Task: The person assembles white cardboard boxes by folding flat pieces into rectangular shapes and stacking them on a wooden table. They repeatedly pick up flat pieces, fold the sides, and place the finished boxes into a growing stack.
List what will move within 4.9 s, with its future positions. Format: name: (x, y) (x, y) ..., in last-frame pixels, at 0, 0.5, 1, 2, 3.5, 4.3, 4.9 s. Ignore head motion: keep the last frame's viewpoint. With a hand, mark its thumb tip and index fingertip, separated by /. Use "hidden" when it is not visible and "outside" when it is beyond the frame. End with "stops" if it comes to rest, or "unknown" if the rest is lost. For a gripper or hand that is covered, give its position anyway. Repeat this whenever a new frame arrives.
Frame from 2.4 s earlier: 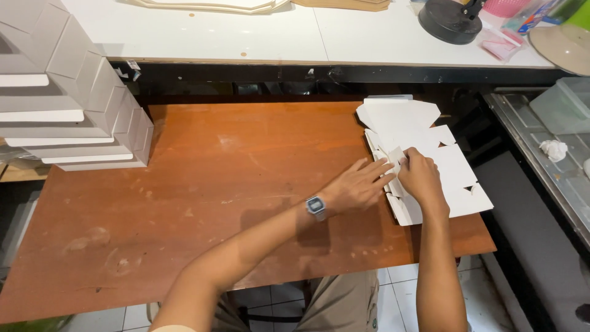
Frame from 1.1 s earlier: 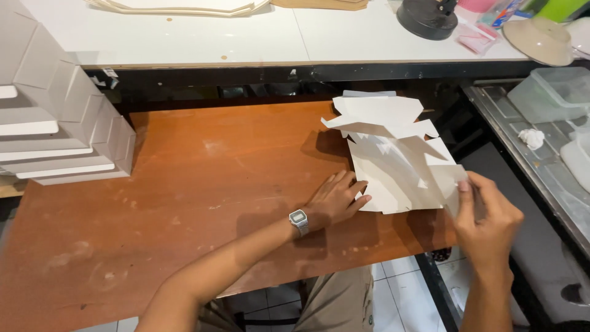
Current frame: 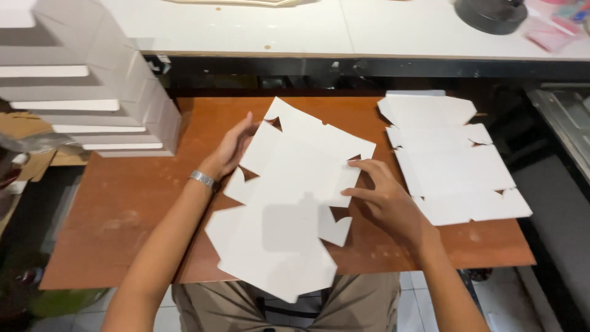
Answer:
white cardboard box blank: (290, 198) (288, 207) (292, 204) (293, 192) (276, 193) (269, 174) (270, 176)
left hand: (255, 115)/(274, 124) (249, 145)/(252, 135) (254, 163)/(257, 152) (258, 144)/(262, 137) (272, 144)/(291, 120) (318, 185)/(322, 182) (318, 191)/(322, 186)
right hand: (357, 195)/(346, 196) (349, 149)/(355, 155) (341, 165)/(343, 176) (333, 149)/(331, 146) (333, 166)/(334, 162) (342, 169)/(345, 168) (336, 175)/(338, 173)

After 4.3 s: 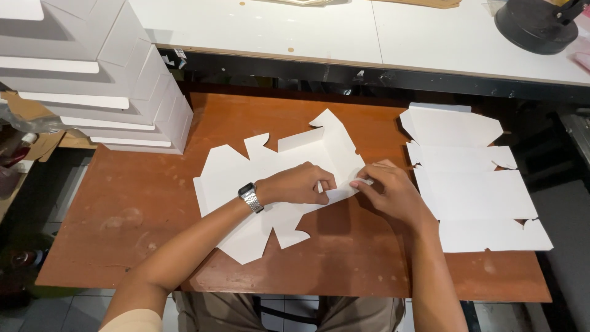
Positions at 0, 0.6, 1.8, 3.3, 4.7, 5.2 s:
white cardboard box blank: (275, 184) (276, 186) (293, 217) (286, 217) (288, 218) (291, 218)
left hand: (326, 200)/(330, 197) (326, 206)/(330, 201) (333, 184)/(334, 163) (324, 180)/(330, 174) stops
right hand: (353, 186)/(357, 186) (346, 193)/(349, 191) (354, 172)/(352, 166) (347, 170)/(340, 173) (355, 175)/(349, 169) (358, 171)/(353, 166)

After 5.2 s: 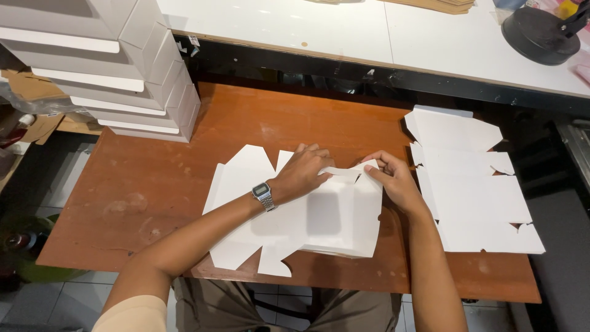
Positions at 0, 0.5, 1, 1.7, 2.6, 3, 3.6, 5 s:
white cardboard box blank: (295, 210) (291, 211) (292, 211) (293, 210) (293, 210) (293, 209) (273, 198) (326, 168)
left hand: (329, 175)/(334, 169) (335, 178)/(337, 172) (334, 176)/(334, 172) (334, 175)/(332, 173) (339, 172)/(342, 166) (326, 181)/(337, 161) (279, 159)/(281, 146) (280, 168)/(273, 169)
right hand: (364, 167)/(359, 162) (352, 173)/(345, 172) (357, 170)/(353, 168) (351, 169)/(347, 172) (348, 171)/(345, 172) (378, 151)/(369, 156) (371, 153)/(363, 159) (379, 158)/(374, 177)

